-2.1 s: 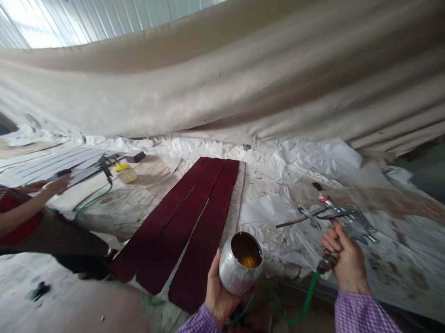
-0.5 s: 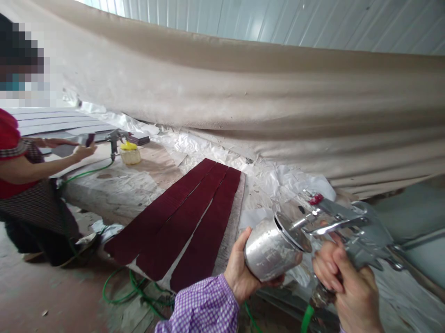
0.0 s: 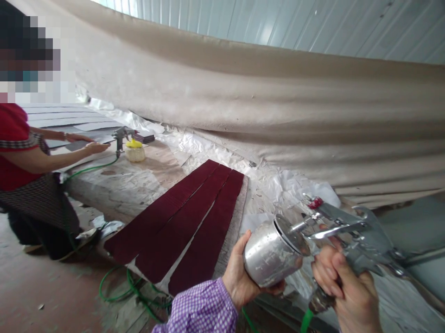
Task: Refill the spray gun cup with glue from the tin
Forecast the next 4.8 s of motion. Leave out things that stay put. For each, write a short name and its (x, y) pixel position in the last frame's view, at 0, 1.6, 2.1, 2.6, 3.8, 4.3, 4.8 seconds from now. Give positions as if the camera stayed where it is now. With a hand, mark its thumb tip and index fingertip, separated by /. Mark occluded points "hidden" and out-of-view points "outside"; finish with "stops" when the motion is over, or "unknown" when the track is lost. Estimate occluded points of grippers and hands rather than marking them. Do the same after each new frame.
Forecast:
silver metal spray gun cup: (272, 253) (229, 284) (224, 275) (223, 274) (237, 261) (239, 250) (238, 243)
metal spray gun with green hose: (358, 240) hidden hidden hidden (289, 241) (290, 238) (292, 236)
left hand: (248, 230)/(271, 242) (217, 258)/(237, 269) (211, 254)/(230, 264) (209, 251)/(227, 260) (221, 239)/(240, 247) (219, 234)/(235, 241) (218, 230)/(226, 234)

